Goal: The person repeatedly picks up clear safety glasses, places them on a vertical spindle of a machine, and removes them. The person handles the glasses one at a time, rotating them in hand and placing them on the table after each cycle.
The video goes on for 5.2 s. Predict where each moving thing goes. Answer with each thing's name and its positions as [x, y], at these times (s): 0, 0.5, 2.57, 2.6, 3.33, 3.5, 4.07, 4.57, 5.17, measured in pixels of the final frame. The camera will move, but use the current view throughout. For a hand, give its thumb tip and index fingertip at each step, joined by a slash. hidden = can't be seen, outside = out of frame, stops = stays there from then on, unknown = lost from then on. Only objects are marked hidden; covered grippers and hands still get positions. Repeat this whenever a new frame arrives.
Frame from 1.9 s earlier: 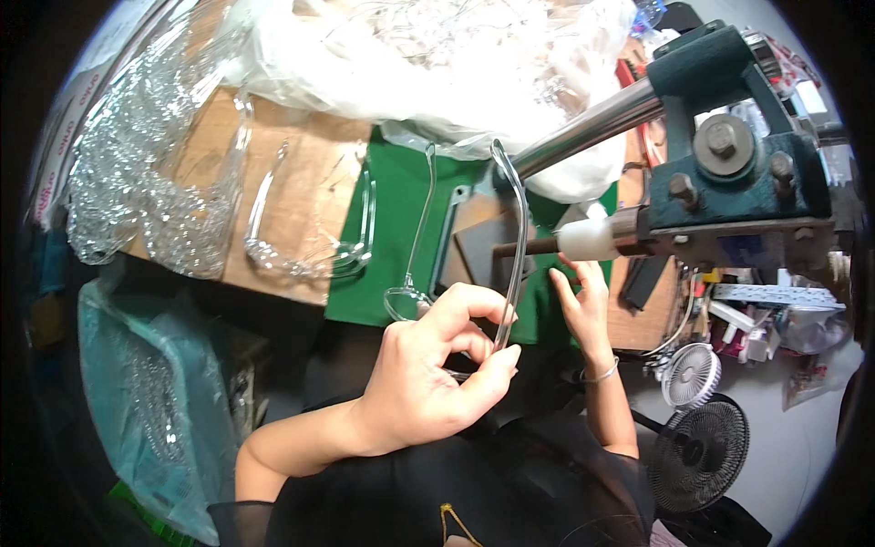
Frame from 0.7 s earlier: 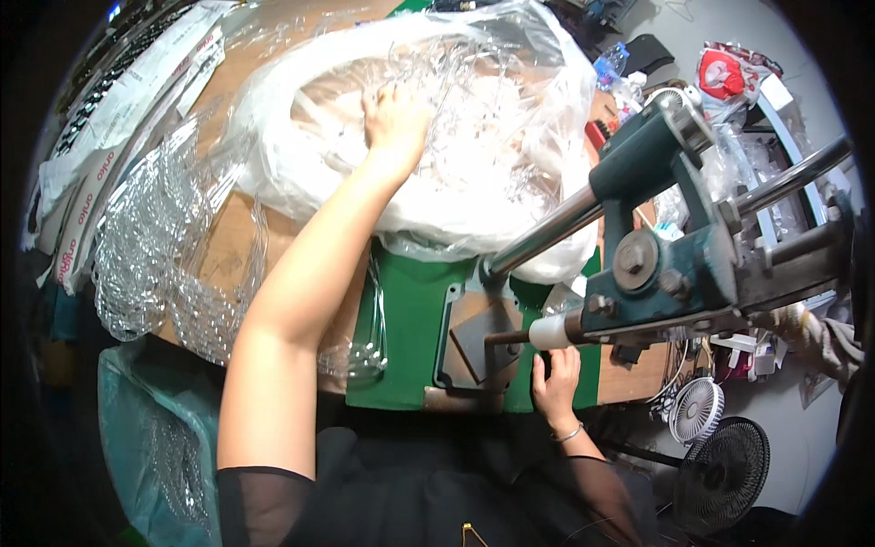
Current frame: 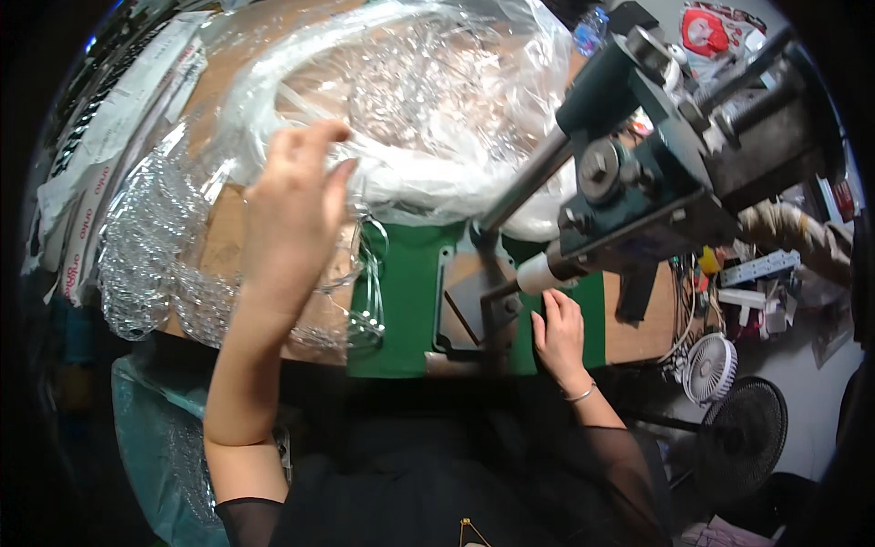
clear glasses frame: [335, 185] [386, 215] [460, 360] [459, 360] [464, 362] [459, 357] [464, 363] [474, 360] [515, 280]
cloth-wrapped press lever: [800, 235] [800, 235] [800, 235] [800, 235] [800, 235] [800, 235] [800, 235] [800, 235] [779, 324]
left hand: [329, 161]/[333, 132] [298, 213]/[339, 211] [510, 408]/[505, 335] [511, 408]/[505, 334] [514, 411]/[506, 339] [513, 412]/[503, 335] [513, 411]/[506, 338] [517, 416]/[512, 335] [569, 301]/[533, 239]
right hand: [537, 316]/[548, 292] [558, 308]/[561, 304] [502, 382]/[510, 369] [501, 383]/[510, 369] [507, 386]/[515, 372] [506, 383]/[514, 371] [506, 378]/[515, 370] [516, 374]/[520, 362] [793, 474]/[833, 392]

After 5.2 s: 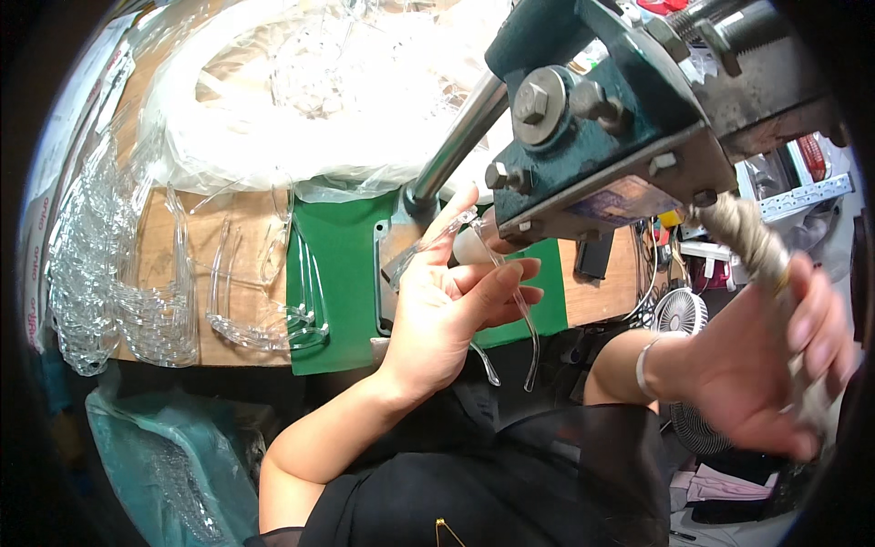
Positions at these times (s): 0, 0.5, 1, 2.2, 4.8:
clear glasses frame: [448, 253] [442, 253] [344, 279] [400, 345] [425, 255]
cloth-wrapped press lever: [777, 294] [783, 243] [780, 173] [780, 173] [797, 179]
left hand: [513, 272]/[467, 203] [505, 280]/[464, 211] [442, 351]/[444, 286] [459, 379]/[429, 299] [498, 288]/[448, 214]

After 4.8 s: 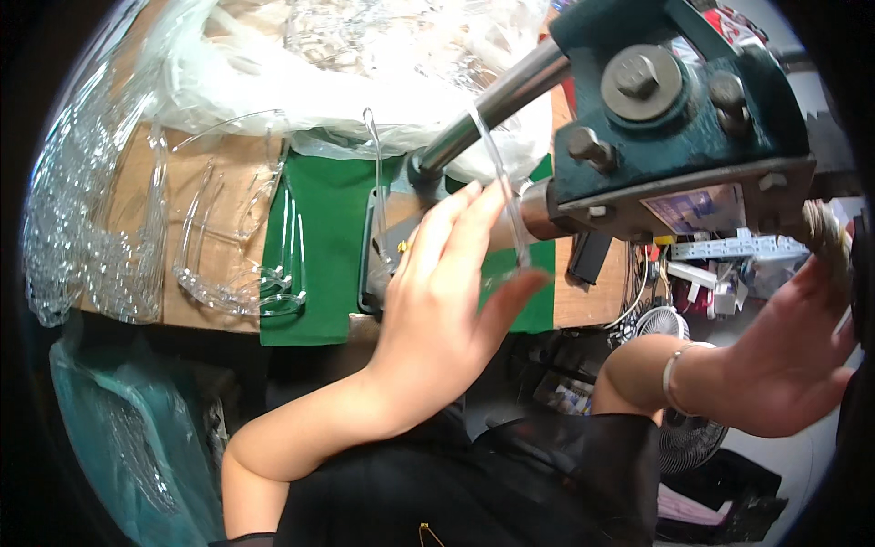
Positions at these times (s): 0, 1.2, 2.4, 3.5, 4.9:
clear glasses frame: [451, 232] [235, 287] stops
clear glasses frame: [257, 175] [225, 107] [377, 285] [391, 326] [466, 230]
cloth-wrapped press lever: [831, 246] [815, 228] [815, 228] [815, 228] [834, 264]
left hand: [516, 284]/[479, 192] [229, 68]/[236, 82] [453, 366]/[434, 266] [465, 408]/[461, 304] [534, 275]/[486, 180]

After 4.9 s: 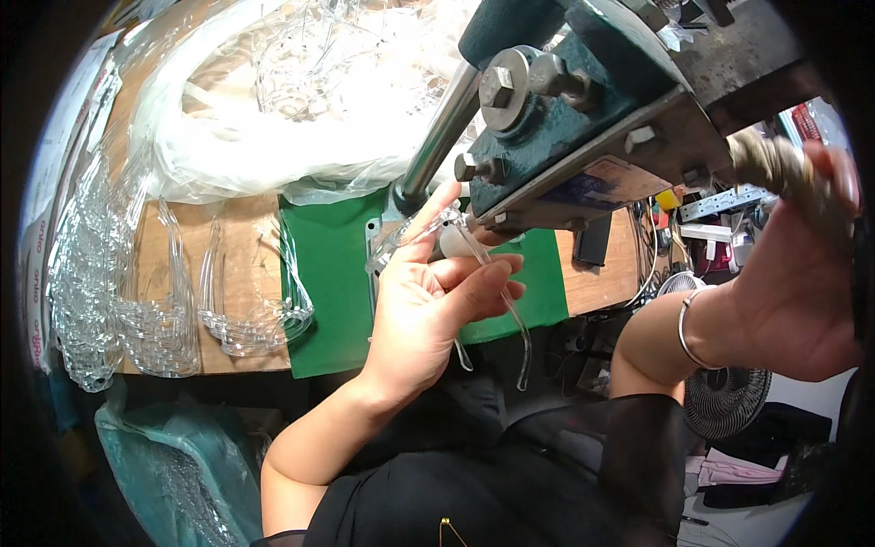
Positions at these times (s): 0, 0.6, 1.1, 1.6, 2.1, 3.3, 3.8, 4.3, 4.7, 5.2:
clear glasses frame: [437, 246] [438, 250] [340, 250] [369, 257] [399, 306] [409, 339] [413, 344] [438, 258] [457, 254] [380, 308]
cloth-wrapped press lever: [807, 185] [794, 247] [779, 157] [779, 157] [779, 157] [779, 157] [779, 157] [819, 193] [695, 332] [784, 166]
left hand: [505, 272]/[455, 196] [508, 277]/[454, 198] [434, 330]/[432, 270] [431, 324]/[381, 236] [442, 347]/[419, 296] [475, 385]/[457, 308] [476, 381]/[454, 295] [514, 270]/[481, 200] [511, 257]/[484, 197] [463, 332]/[405, 254]

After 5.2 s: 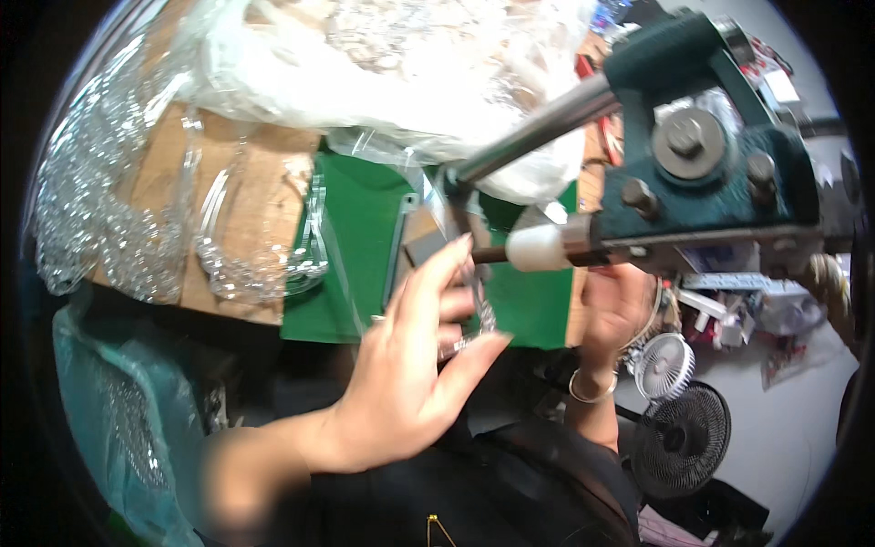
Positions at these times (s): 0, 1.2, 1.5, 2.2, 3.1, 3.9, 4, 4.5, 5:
clear glasses frame: hidden hidden hidden [445, 50] [353, 280] [435, 327] [430, 325] [417, 321] [413, 318]
small stack of clear glasses frames: [260, 263] [147, 206] [163, 224] [154, 246] stops
left hand: [502, 344]/[461, 243] [130, 197]/[158, 167] [148, 199]/[162, 178] [465, 84]/[450, 57] [317, 299]/[315, 305] [482, 402]/[481, 305] [482, 403]/[478, 303] [473, 408]/[475, 310] [477, 408]/[479, 311]
right hand: [589, 273]/[601, 261] [506, 280]/[517, 260] [506, 283]/[518, 263] [503, 291]/[511, 265] [519, 277]/[521, 278] [491, 355]/[503, 348] [481, 365]/[495, 355] [469, 374]/[483, 360] [470, 375]/[484, 362]

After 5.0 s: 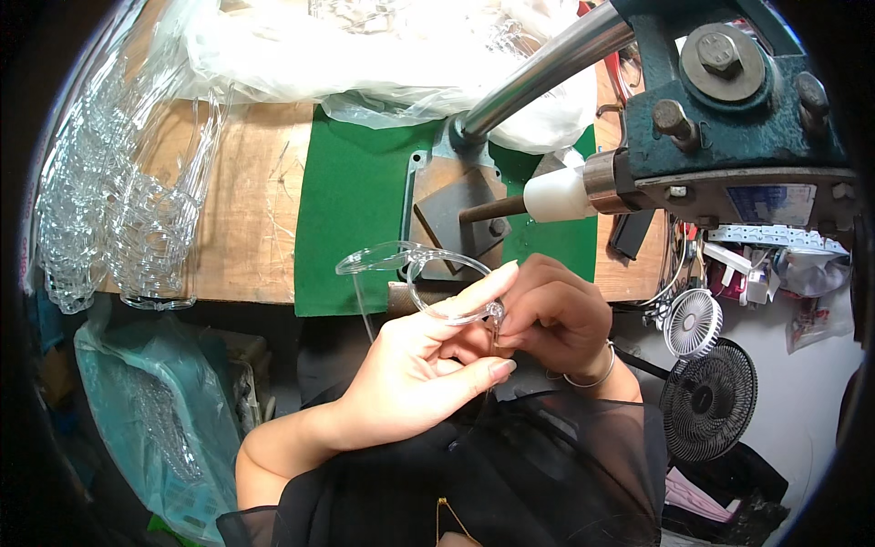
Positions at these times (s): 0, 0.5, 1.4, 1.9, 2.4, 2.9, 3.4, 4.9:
clear glasses frame: [427, 280] [448, 293] [446, 247] [528, 193] [432, 173] [441, 230] [454, 297] [500, 196]
left hand: [502, 374]/[498, 268] [505, 381]/[507, 275] [534, 341]/[515, 209] [597, 233]/[557, 153] [509, 293]/[525, 201] [480, 293]/[453, 213] [510, 349]/[510, 256] [582, 238]/[563, 151]
right hand: [492, 338]/[507, 323] [501, 341]/[512, 327] [702, 300]/[700, 278] [800, 437]/[822, 382] [829, 359]/[838, 299] [535, 226]/[540, 226] [516, 318]/[527, 310] unknown

